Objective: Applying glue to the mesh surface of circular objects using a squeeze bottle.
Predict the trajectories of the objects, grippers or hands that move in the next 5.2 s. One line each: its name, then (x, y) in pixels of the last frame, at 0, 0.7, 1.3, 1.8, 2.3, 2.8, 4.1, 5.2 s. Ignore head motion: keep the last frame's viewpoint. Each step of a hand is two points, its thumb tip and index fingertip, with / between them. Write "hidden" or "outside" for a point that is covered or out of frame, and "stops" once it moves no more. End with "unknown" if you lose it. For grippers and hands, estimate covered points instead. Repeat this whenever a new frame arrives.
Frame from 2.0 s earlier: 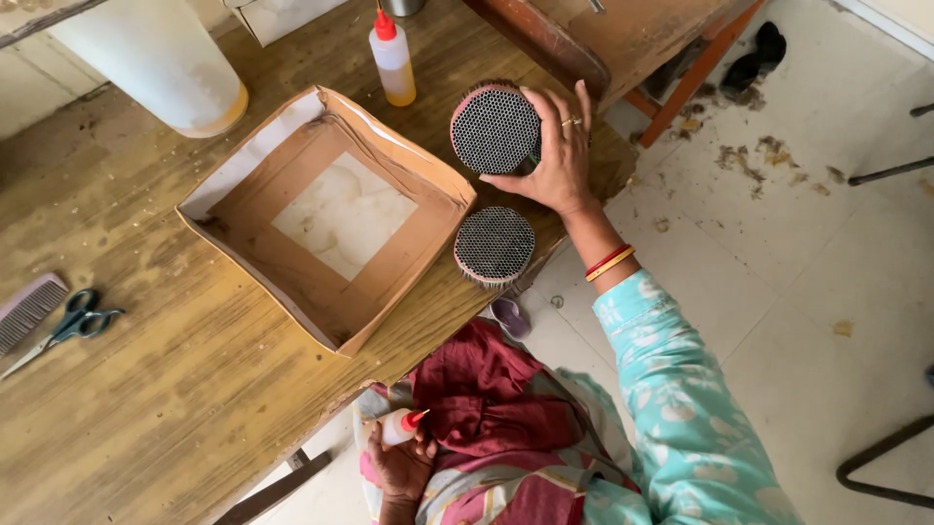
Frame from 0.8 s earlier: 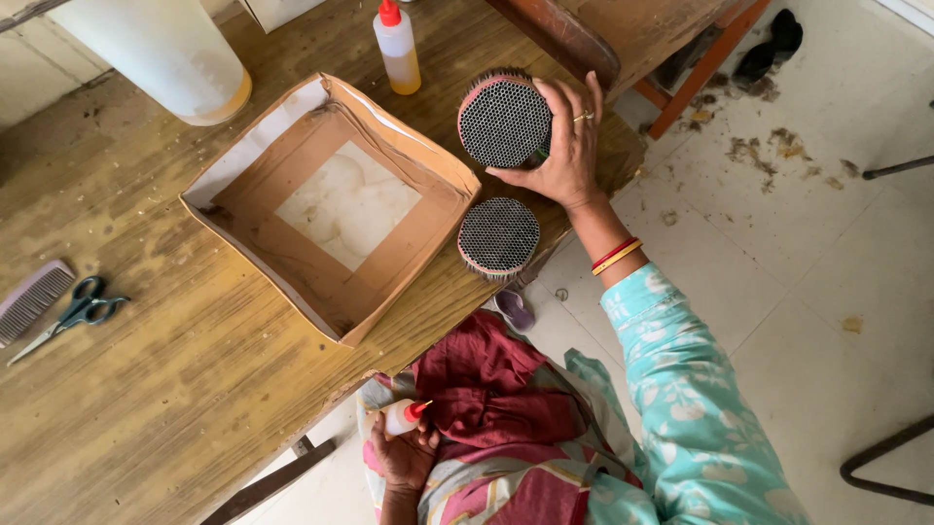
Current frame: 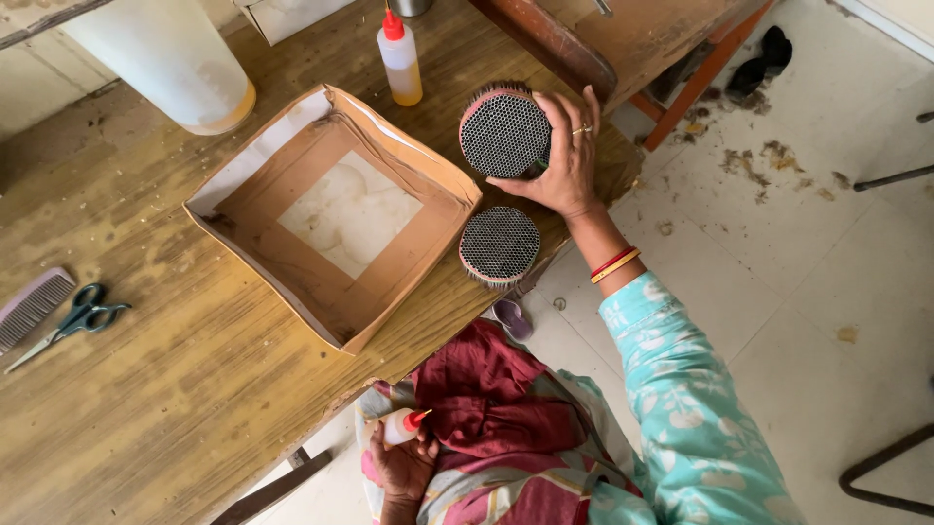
round mesh bundle with pink band: (505, 134) (497, 135) (498, 135) (497, 133) (498, 132) (487, 137) (508, 119) (520, 122)
right hand: (487, 177)/(541, 93) (481, 179)/(533, 95) (481, 179)/(533, 94) (481, 178)/(533, 92) (483, 178)/(535, 90) (480, 184)/(514, 96) (489, 167)/(548, 85) (498, 169)/(567, 90)

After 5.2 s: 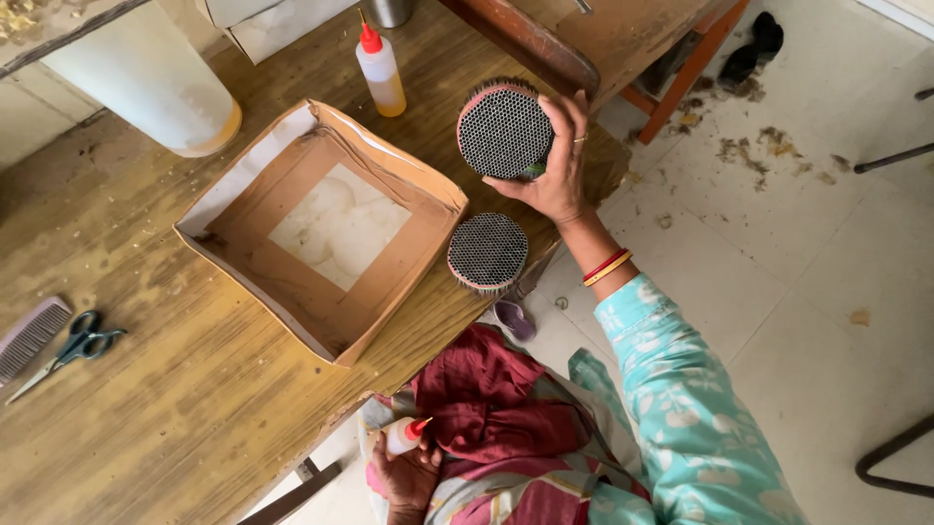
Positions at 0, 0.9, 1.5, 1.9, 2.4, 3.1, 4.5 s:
red-capped glue squeeze bottle: (400, 435) (402, 436) (403, 437) (403, 436) (402, 437) (403, 429) (388, 463)
round mesh bundle with pink band: (504, 131) (497, 136) (493, 139) (490, 140) (489, 141) (490, 138) (484, 144)
left hand: (376, 435)/(418, 424) (378, 435)/(417, 423) (380, 436)/(416, 427) (380, 435)/(417, 427) (378, 436)/(415, 426) (379, 431)/(416, 420) (379, 469)/(407, 446)
right hand: (486, 178)/(548, 98) (481, 184)/(537, 100) (477, 186)/(531, 101) (476, 186)/(527, 102) (475, 187)/(524, 104) (477, 184)/(526, 102) (475, 192)/(521, 108)

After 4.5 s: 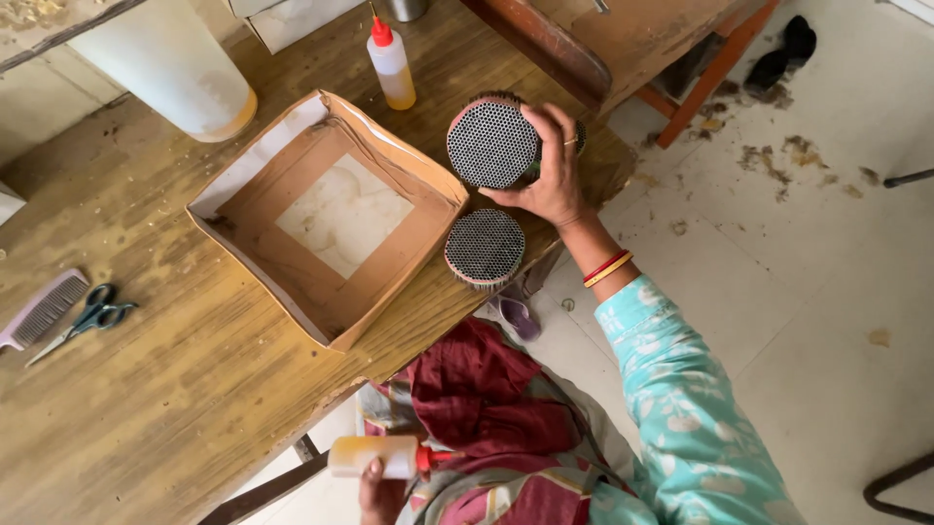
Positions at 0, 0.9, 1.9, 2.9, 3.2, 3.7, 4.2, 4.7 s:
red-capped glue squeeze bottle: (379, 456) (472, 296) (490, 287) (311, 370) (277, 373) (314, 409) (330, 447) (298, 388)
round mesh bundle with pink band: (492, 143) (500, 181) (496, 184) (518, 159) (593, 75) (634, 61) (629, 55) (629, 55)
round mesh bundle with pale pink-green band: (485, 246) (485, 246) (485, 246) (485, 246) (485, 246) (485, 246) (485, 246) (518, 265)
left hand: (370, 462)/(400, 441) (511, 273)/(471, 232) (523, 261)/(478, 224) (288, 377)/(338, 324) (258, 389)/(313, 339) (291, 421)/(341, 374) (310, 458)/(358, 399) (269, 399)/(322, 353)
right hand: (481, 190)/(530, 109) (499, 237)/(537, 144) (495, 239)/(527, 149) (505, 209)/(561, 122) (569, 118)/(652, 43) (605, 71)/(664, 54) (552, 246)/(536, 204) (534, 302)/(513, 231)

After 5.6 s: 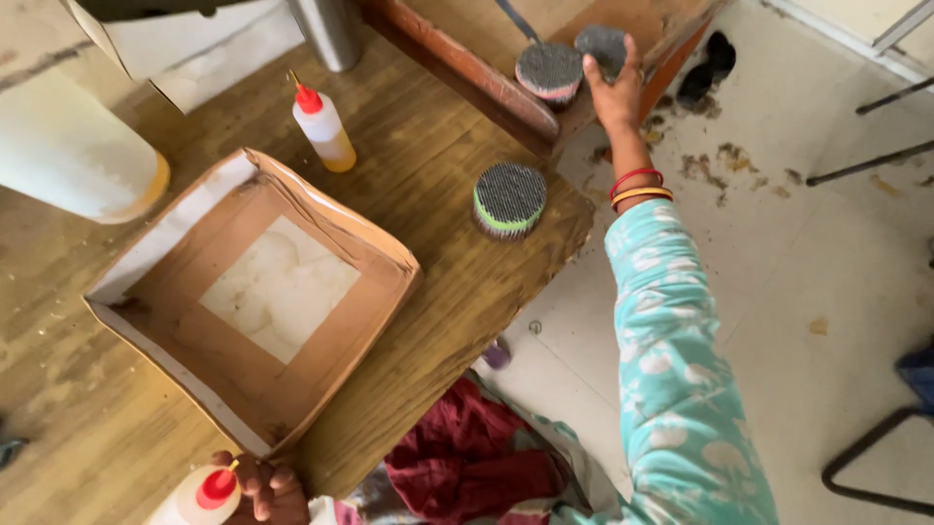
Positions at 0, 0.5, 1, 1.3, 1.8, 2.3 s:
red-capped glue squeeze bottle: (202, 431) (191, 420) (186, 450) (175, 485) (165, 439) (171, 451)
round mesh bundle with pale pink-green band: (603, 50) (597, 43) (597, 43) (594, 55) (544, 41) (429, 242)
right hand: (587, 63)/(629, 38) (480, 207)/(524, 121) (569, 88)/(619, 44) (575, 75)/(616, 43) (525, 84)/(574, 30) (466, 236)/(471, 177)

